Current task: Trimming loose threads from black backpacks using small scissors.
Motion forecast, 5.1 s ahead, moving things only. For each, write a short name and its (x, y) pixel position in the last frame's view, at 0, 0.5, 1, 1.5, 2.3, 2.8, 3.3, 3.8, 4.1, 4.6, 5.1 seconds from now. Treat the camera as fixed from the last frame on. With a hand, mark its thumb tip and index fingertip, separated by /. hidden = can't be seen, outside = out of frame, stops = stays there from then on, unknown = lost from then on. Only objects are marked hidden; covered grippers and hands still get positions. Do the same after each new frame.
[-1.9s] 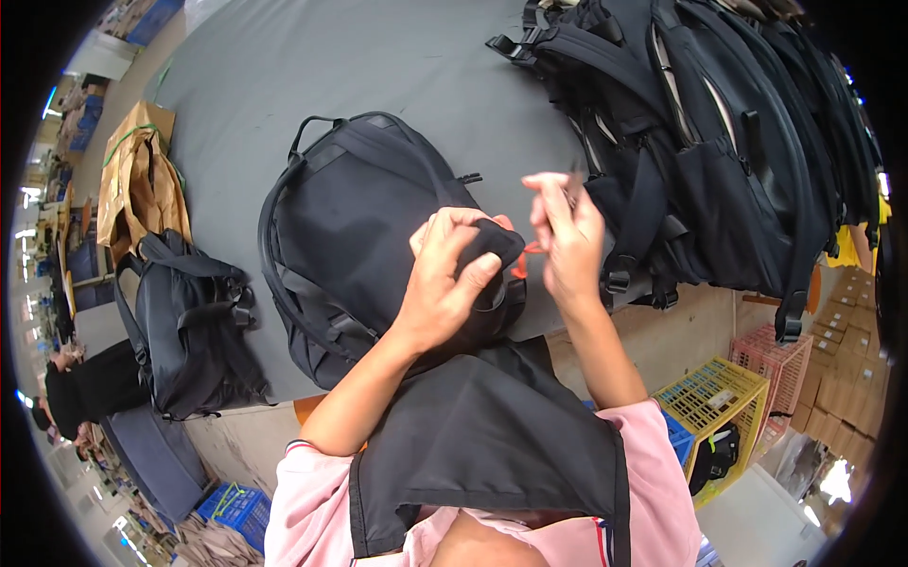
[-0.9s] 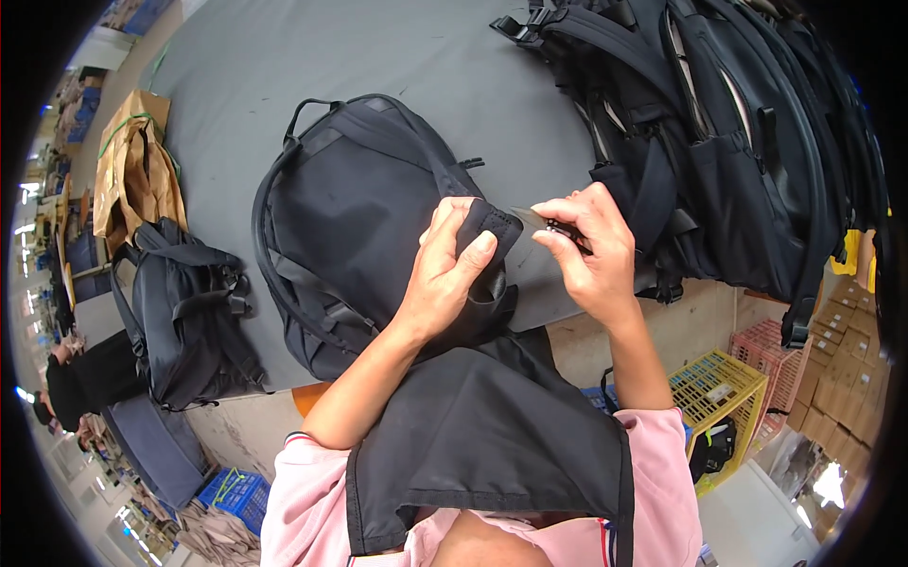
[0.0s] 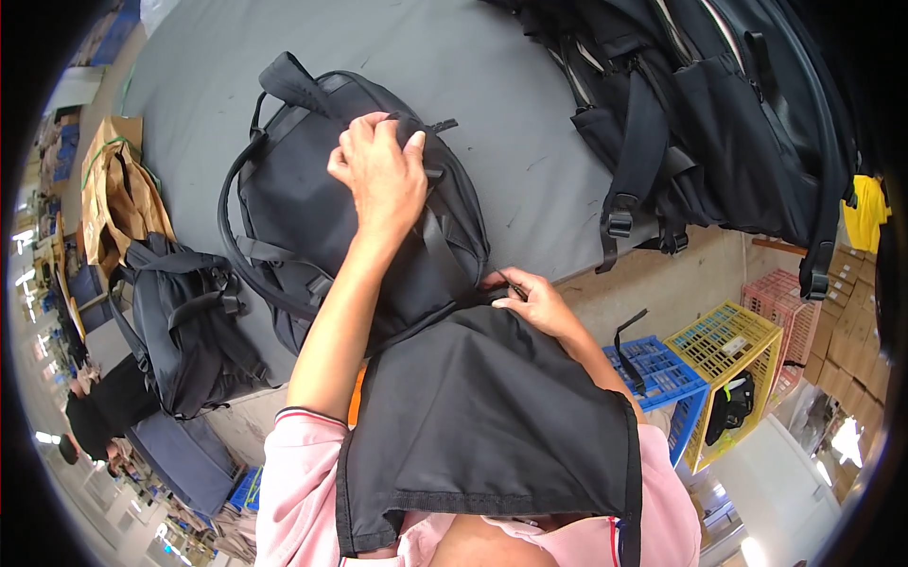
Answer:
small thread scissors with orange loop: (514, 289) (507, 288) (549, 266) (558, 180) (560, 250) (573, 247) (536, 231) (563, 198) (559, 219) (544, 241) (543, 237)
left hand: (417, 139)/(397, 125) (388, 124)/(376, 115) (484, 285)/(511, 236) (500, 246)/(515, 224) (507, 249)/(511, 240) (508, 247)/(506, 213) (485, 236)/(508, 208) (510, 245)/(509, 237) (503, 225)/(501, 231) (508, 239)/(498, 230) (500, 226)/(493, 226)
right hand: (497, 307)/(487, 284) (488, 309)/(480, 292) (516, 283)/(505, 268) (534, 178)/(526, 161) (542, 249)/(554, 228) (554, 250)/(554, 220) (497, 226)/(520, 220) (529, 194)/(534, 207) (538, 221)/(559, 202) (529, 245)/(545, 224) (536, 241)/(549, 222)

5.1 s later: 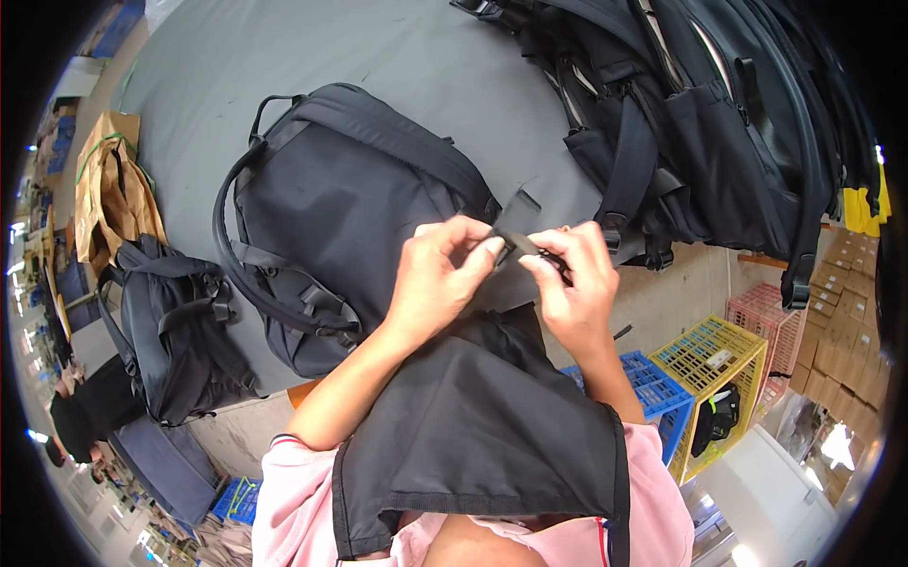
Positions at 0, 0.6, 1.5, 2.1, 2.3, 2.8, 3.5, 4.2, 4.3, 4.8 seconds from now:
black backpack: (357, 223) (362, 212) (355, 216) (356, 214) (355, 215) (351, 221) (343, 227) (258, 153) (186, 136) hidden
small thread scissors with orange loop: (536, 252) (525, 257) (490, 247) (506, 248) (511, 267) (525, 243) (445, 158) (398, 128) (406, 103) (663, 108)
left hand: (496, 241)/(488, 240) (480, 239)/(441, 223) (437, 242)/(429, 198) (445, 240)/(433, 194) (445, 234)/(431, 190) (461, 278)/(460, 218) (303, 302)/(284, 258) (160, 265)/(147, 243) (131, 242)/(111, 221) unknown
right hand: (530, 256)/(542, 238) (501, 259)/(491, 259) (465, 262)/(475, 262) (484, 258)/(486, 254) (503, 271)/(508, 243) (516, 255)/(521, 221) (419, 195)/(417, 163) (356, 185)/(394, 75) (345, 150)/(379, 75) (610, 31)/(610, 59)

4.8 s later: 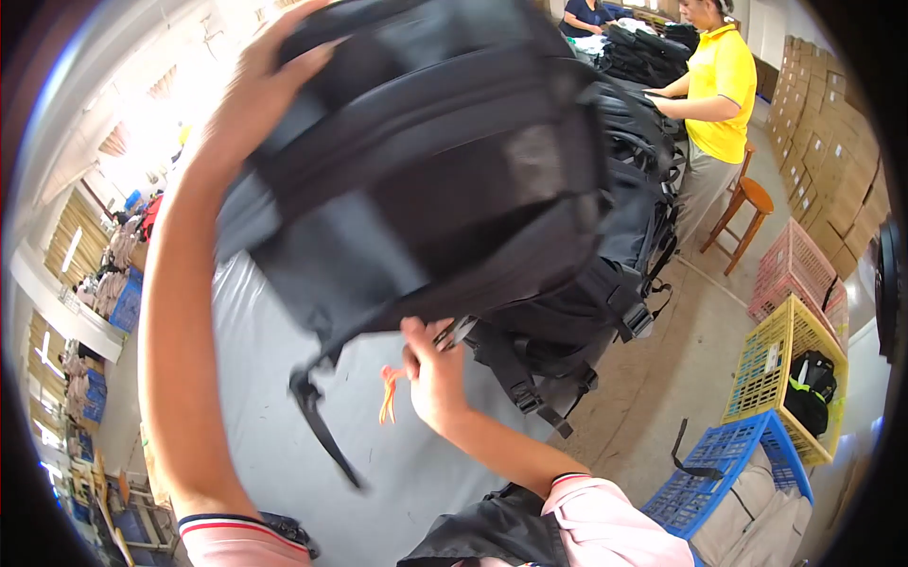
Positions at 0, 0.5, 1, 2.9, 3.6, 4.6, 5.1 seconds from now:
black backpack: (418, 170) (542, 182) (532, 178) stops
black backpack: (284, 536) (284, 536) hidden outside (247, 530) (252, 502) (251, 505)
small thread scissors with orange loop: (451, 335) (430, 299) (470, 398) (459, 408) (483, 368) (359, 488) (424, 425)
left hand: (324, 57)/(317, 27) (547, 265)/(580, 198) (479, 255)/(510, 215) outside outside/(239, 563) (277, 566)/(257, 562) outside/(256, 561)
right hand: (401, 326)/(412, 336) (452, 292)/(446, 273) (446, 402)/(436, 392) (436, 409)/(431, 405) (464, 358)/(458, 354) (358, 501)/(350, 502) (411, 436)/(403, 434)

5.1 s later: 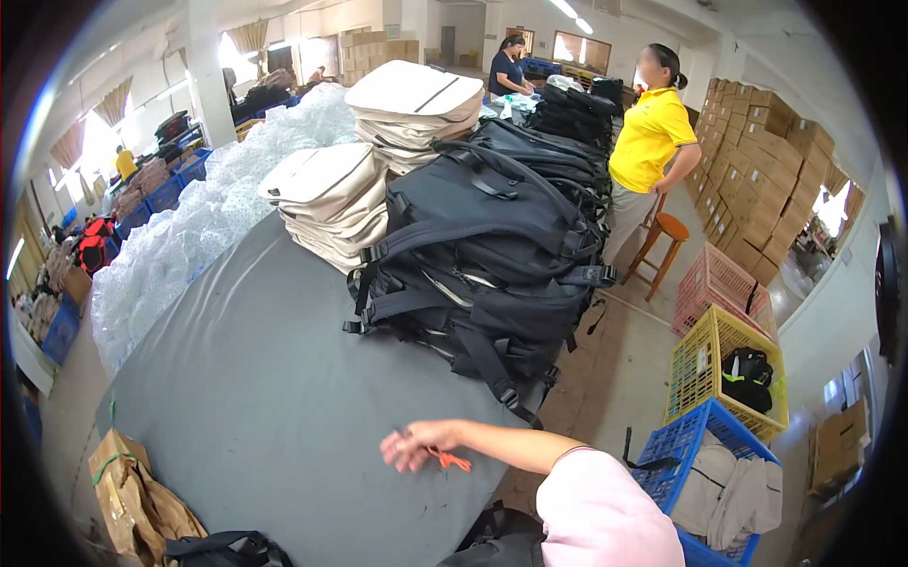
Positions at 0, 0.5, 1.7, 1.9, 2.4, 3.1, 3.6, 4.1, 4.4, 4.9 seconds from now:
black backpack: (227, 551) hidden (363, 488) (370, 482) (360, 486) (377, 478) (388, 486) (385, 487) stops
small thread scissors with orange loop: (406, 437) hidden (444, 395) (449, 379) (368, 390) (440, 449) (464, 479) (445, 479) (434, 478) (429, 472)
left hand: outside outside (438, 515)/(422, 500) (451, 512)/(429, 495) (265, 493)/(248, 489) (342, 529)/(355, 532) (343, 524)/(349, 523) (369, 547)/(353, 539) (360, 545)/(352, 557) (353, 530)/(342, 523)
right hand: (397, 447)/(384, 450) (438, 555)/(429, 559) (427, 394)/(417, 395) (431, 386)/(424, 385) (353, 389)/(355, 385) (428, 458)/(437, 479) (457, 508)/(457, 511) (457, 522)/(467, 509) (428, 490)/(431, 479) (425, 490)/(437, 478)

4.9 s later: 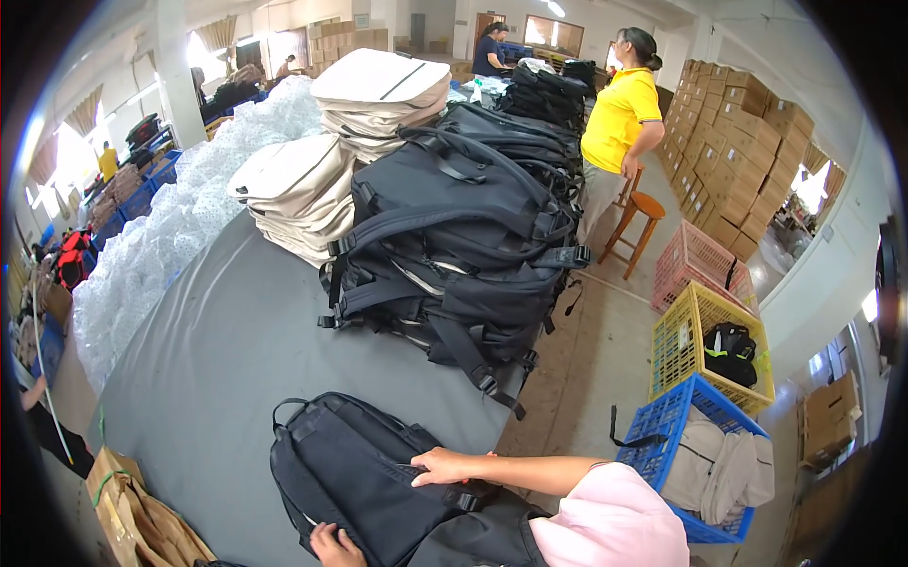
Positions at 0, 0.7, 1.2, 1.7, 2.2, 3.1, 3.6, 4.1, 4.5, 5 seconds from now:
black backpack: (369, 479) (371, 480) (366, 485) (350, 489) (338, 481) (347, 485) stops
small thread scissors with orange loop: (414, 466) (377, 422) (333, 419) (347, 429) (319, 400) (302, 411) stops
left hand: (344, 530)/(334, 524) (344, 534)/(335, 527) (339, 535)/(334, 531) (273, 415)/(261, 402) (290, 423)/(294, 413) stops
right hand: (412, 485)/(423, 472) (368, 438)/(383, 437) (329, 438)/(336, 428) (341, 448)/(335, 441) (313, 410)/(317, 396) (304, 413)/(303, 408) stops

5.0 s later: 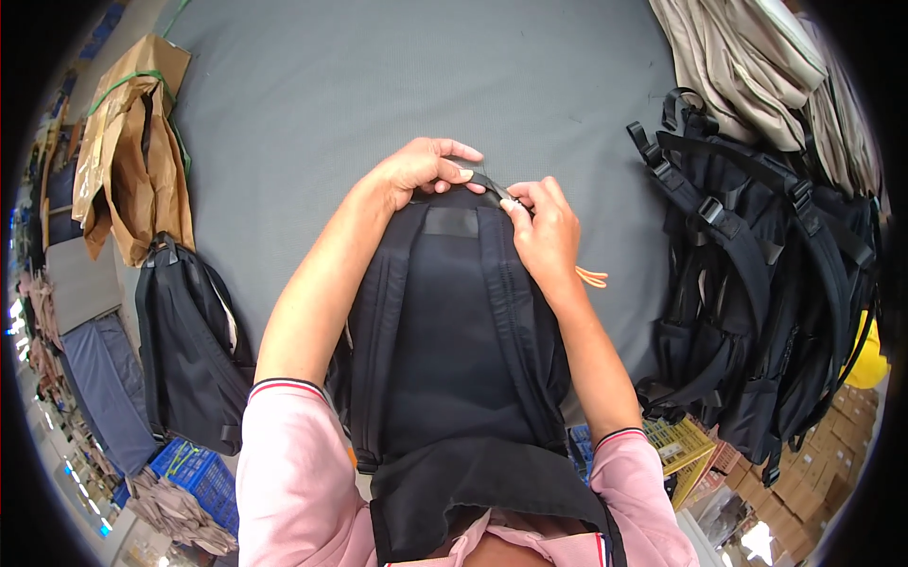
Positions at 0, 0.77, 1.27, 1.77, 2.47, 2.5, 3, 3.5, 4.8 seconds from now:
small thread scissors with orange loop: (511, 197) (520, 182) (504, 178) (499, 173) (497, 171) (496, 171) (504, 177) (515, 171) (491, 180)
left hand: (467, 176)/(477, 160) (485, 146)/(474, 160) (482, 141)/(477, 157) (482, 140)/(484, 162) (472, 137)/(479, 153) (472, 138)/(478, 154) (470, 143)/(482, 155) (481, 147)/(485, 153) (488, 156)/(491, 152)
right hand: (507, 204)/(515, 197) (499, 185)/(502, 176) (514, 185)/(513, 173) (509, 185)/(502, 163) (516, 175)/(506, 162) (515, 175)/(505, 163) (507, 190)/(497, 169) (517, 179)/(511, 160) (510, 183)/(501, 171)

